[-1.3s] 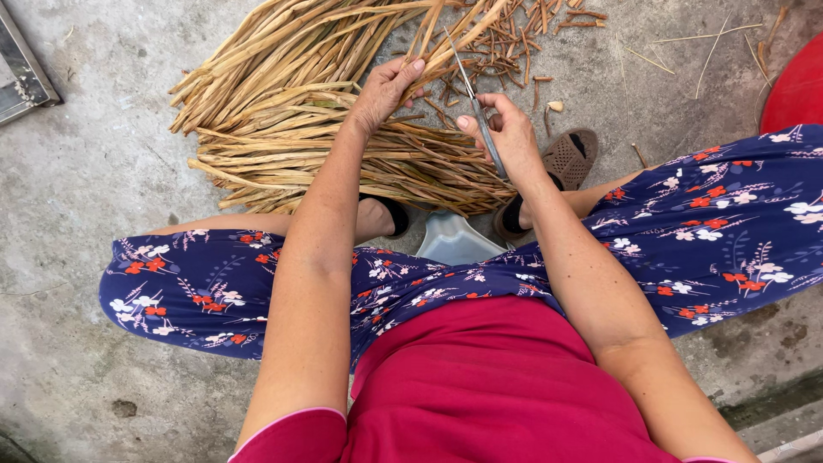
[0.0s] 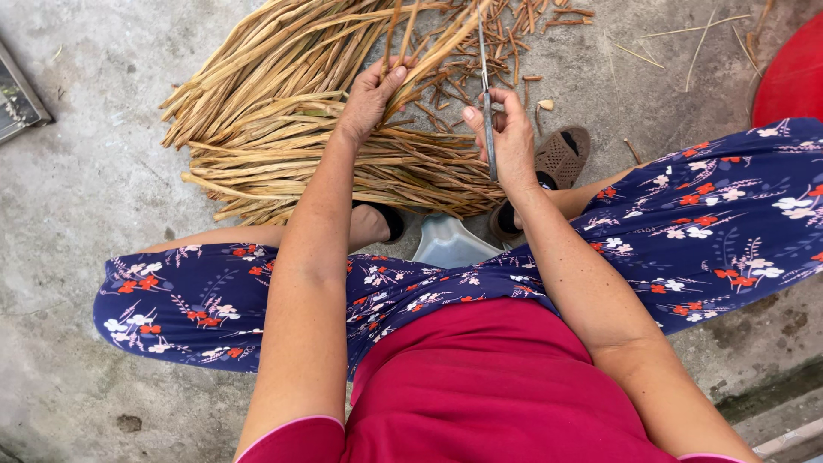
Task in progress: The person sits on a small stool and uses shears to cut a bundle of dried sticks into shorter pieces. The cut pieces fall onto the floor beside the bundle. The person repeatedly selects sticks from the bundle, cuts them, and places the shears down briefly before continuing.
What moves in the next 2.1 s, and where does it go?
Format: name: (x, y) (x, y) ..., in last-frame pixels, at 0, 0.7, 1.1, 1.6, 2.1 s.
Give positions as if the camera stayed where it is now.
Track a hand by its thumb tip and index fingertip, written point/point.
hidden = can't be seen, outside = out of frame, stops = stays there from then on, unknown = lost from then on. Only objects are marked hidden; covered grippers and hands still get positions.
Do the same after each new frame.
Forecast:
grey metal shears: (487, 102) (485, 91) (533, 77) (478, 102) (519, 89)
small bunch of dried stalks: (423, 64) (423, 73) (438, 78) (443, 96) (447, 86)
left hand: (403, 70)/(412, 63) (405, 83)/(412, 73) (417, 90)/(421, 80) (431, 105)/(436, 95) (426, 96)/(431, 86)
right hand: (466, 110)/(482, 101) (472, 97)/(473, 102) (510, 77)/(523, 71) (459, 117)/(483, 94) (500, 86)/(508, 88)

